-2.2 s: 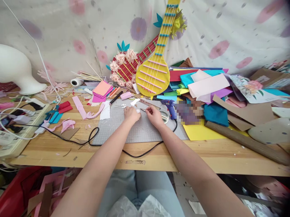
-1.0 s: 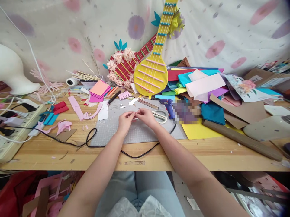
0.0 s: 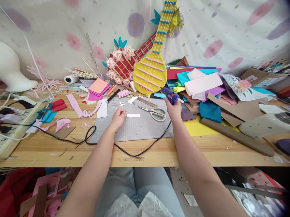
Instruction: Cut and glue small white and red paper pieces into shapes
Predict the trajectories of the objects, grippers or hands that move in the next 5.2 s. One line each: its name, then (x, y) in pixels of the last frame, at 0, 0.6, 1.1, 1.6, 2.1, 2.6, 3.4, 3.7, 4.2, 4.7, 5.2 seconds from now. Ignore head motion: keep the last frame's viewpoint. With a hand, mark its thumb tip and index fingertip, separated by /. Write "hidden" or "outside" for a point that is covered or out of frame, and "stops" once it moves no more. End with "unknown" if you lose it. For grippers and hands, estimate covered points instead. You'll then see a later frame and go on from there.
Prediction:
blue hot glue gun: (170, 95) (143, 109) (142, 109) (142, 109) (142, 109) (143, 108) (168, 100) (167, 101) (168, 105) stops
small red paper piece: (125, 112) hidden hidden hidden hidden hidden (124, 112) (123, 111) (119, 109) (120, 110) (130, 111)
left hand: (125, 112)/(125, 113) (126, 113)/(126, 114) (126, 112)/(126, 114) (126, 112)/(126, 113) (126, 112)/(127, 114) (126, 113)/(126, 114) (124, 111)/(125, 112) (124, 111)/(124, 112) (119, 110)/(120, 110) (120, 110)/(121, 110) (131, 114)/(131, 111)
right hand: (165, 98)/(166, 101) (141, 112)/(143, 112) (139, 113)/(141, 113) (140, 113)/(142, 113) (139, 113)/(141, 111) (141, 112)/(143, 112) (164, 102)/(167, 104) (163, 104)/(167, 106) (136, 112)/(135, 111) (136, 117)/(134, 114) (137, 117)/(136, 114)

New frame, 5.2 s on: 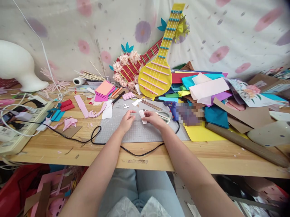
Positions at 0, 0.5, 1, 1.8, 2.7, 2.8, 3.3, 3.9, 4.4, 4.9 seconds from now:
white paper strip: (143, 116) (142, 118) (142, 118) (142, 118) (142, 118) (143, 118) (142, 119) (136, 109) stops
left hand: (135, 116)/(136, 113) (137, 116)/(138, 114) (138, 116)/(139, 113) (135, 115)/(139, 113) (135, 116)/(140, 112) (136, 116)/(138, 109) (139, 114)/(139, 108) (138, 114)/(135, 107) (140, 113)/(134, 107) (132, 109)/(124, 110)
right hand: (142, 119)/(140, 117) (141, 122)/(138, 118) (141, 122)/(138, 117) (140, 120)/(138, 118) (140, 111)/(143, 113) (140, 111)/(143, 113) (139, 112)/(141, 115) (139, 113)/(141, 113) (138, 113)/(141, 114) (136, 113)/(141, 108)

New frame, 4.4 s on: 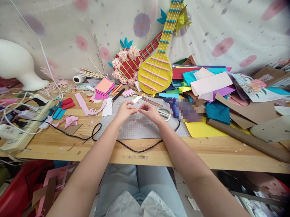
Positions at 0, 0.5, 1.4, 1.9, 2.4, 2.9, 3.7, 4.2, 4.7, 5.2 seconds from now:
left hand: (140, 110)/(134, 104) (131, 106)/(123, 107) (133, 109)/(125, 109) stops
right hand: (137, 110)/(140, 110) (136, 109)/(141, 104) (137, 108)/(143, 103) (138, 107)/(144, 103) (135, 110)/(140, 104) (135, 109)/(141, 104) (135, 111)/(140, 103) (134, 111)/(140, 104) (134, 111)/(140, 104) (139, 105)/(142, 107)

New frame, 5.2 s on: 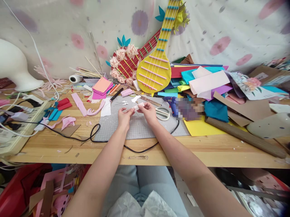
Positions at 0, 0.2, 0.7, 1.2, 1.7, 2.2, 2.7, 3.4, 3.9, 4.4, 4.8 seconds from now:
left hand: (134, 108)/(125, 108) (135, 108)/(125, 108) (135, 107)/(127, 107) (135, 107)/(129, 105) (137, 108)/(127, 107) (134, 105)/(129, 106) (137, 108)/(133, 103) (136, 107)/(128, 104) (135, 106)/(126, 107) stops
right hand: (138, 104)/(142, 107) (138, 104)/(141, 106) (134, 110)/(138, 106) (135, 108)/(140, 105) (138, 105)/(141, 105) (135, 109)/(140, 105) (139, 106)/(143, 103) (137, 105)/(142, 102) (137, 106)/(141, 103) stops

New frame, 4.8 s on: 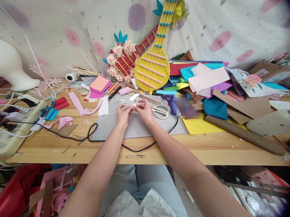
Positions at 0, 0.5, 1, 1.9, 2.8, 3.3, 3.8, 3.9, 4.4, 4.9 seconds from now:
blue hot glue gun: (170, 101) (170, 101) (170, 101) (170, 101) (169, 98) (170, 96) (150, 107) (149, 108) stops
white paper strip: (134, 106) (133, 107) (134, 105) (132, 107) (125, 105) (130, 110) stops
left hand: (133, 106)/(124, 105) (133, 106)/(124, 107) (132, 105)/(126, 104) (133, 106)/(125, 106) (125, 105)/(117, 105) (130, 109)/(123, 107) (133, 110)/(125, 108) stops
right hand: (134, 106)/(139, 102) (132, 108)/(137, 103) (132, 107)/(138, 104) (132, 108)/(138, 105) (158, 109)/(167, 112) (165, 98)/(169, 101) (147, 112)/(149, 113) (147, 112)/(149, 112) (145, 113)/(146, 110) (145, 113)/(146, 110)

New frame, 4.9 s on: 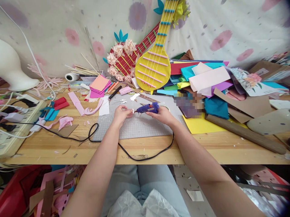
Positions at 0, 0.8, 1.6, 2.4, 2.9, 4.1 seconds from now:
blue hot glue gun: (148, 108) (148, 107) (148, 109) (171, 96) (168, 100) (168, 100)
left hand: (134, 109)/(127, 108) (134, 110)/(127, 108) (133, 109)/(126, 108) (131, 106)/(122, 106) (131, 106)/(123, 107) (130, 104)/(126, 109)
right hand: (146, 113)/(147, 110) (146, 111)/(147, 109) (146, 114)/(147, 111) (167, 98)/(170, 101) (175, 93)/(183, 85) (133, 113)/(134, 113)

